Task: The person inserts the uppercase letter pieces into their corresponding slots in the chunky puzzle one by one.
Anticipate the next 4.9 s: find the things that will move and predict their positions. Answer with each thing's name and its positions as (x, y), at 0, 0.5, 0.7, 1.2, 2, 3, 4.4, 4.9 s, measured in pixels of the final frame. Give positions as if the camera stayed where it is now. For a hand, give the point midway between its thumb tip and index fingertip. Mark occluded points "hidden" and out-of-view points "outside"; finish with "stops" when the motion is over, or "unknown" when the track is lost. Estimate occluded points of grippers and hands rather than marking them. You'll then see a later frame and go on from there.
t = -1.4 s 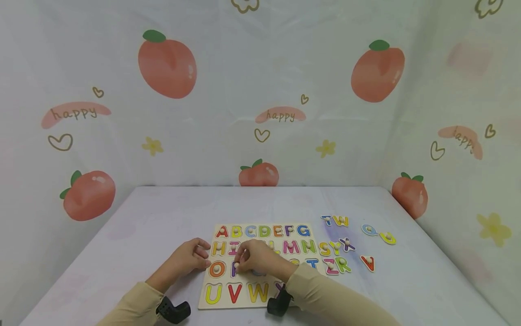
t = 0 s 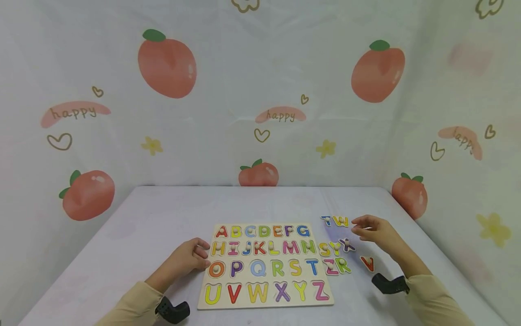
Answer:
light blue letter Q piece: (369, 230) (369, 230) (369, 230) (369, 230) (365, 227) (299, 230) (257, 267) (257, 268)
right hand: (350, 228) (368, 222) (369, 223) (368, 230) (365, 229) (296, 232) (253, 271) (254, 272)

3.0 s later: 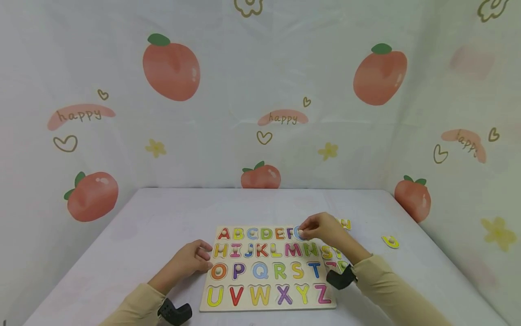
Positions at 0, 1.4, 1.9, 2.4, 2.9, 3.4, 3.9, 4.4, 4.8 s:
light blue letter Q piece: (301, 232) (259, 269) stops
green letter R piece: (343, 266) (343, 266) (343, 266) (343, 266) (343, 266) (343, 266) (345, 268) (335, 259) (306, 257)
right hand: (298, 235) (255, 273) (256, 274) (277, 253) (324, 236) (340, 264) (343, 268) (334, 261) (305, 259)

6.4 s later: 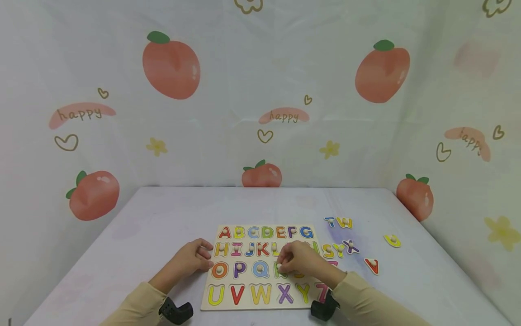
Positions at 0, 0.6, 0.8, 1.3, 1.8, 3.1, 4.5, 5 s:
yellow letter S piece: (329, 251) (329, 251) (329, 251) (329, 251) (328, 251) (300, 263) (298, 268) (298, 268)
right hand: (276, 271) (291, 254) (310, 243) (327, 247) (326, 252) (300, 266) (295, 272) (314, 251)

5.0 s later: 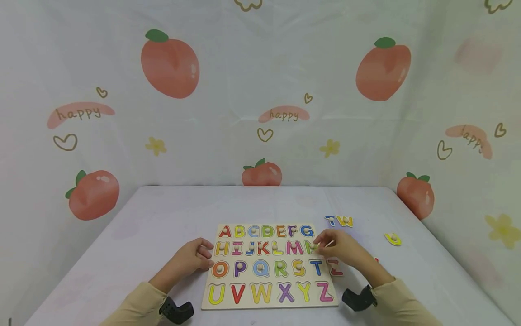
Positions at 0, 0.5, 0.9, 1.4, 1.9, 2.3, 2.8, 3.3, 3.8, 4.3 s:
blue letter T piece: (331, 221) (331, 221) (331, 221) (331, 220) (331, 219) (329, 215) (320, 234) (317, 265) stops
right hand: (314, 250) (339, 224) (334, 217) (332, 220) (331, 223) (327, 219) (319, 238) (317, 268) stops

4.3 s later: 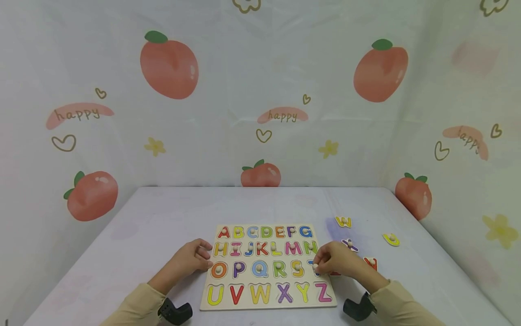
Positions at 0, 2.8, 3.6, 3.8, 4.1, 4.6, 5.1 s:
yellow letter U piece: (392, 239) (383, 233) (288, 245) (264, 258) (239, 274) (220, 289) (214, 294)
right hand: (314, 272) (380, 233) (286, 248) (263, 261) (236, 278) (217, 293) (211, 298)

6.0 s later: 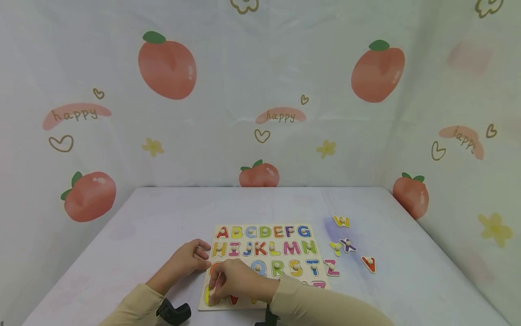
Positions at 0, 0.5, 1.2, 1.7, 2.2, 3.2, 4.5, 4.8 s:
red letter V piece: (369, 264) (369, 264) (369, 264) (369, 264) (368, 263) (328, 249) (235, 292) (233, 294)
right hand: (208, 298) (248, 260) (350, 236) (370, 259) (369, 266) (327, 253) (234, 293) (231, 297)

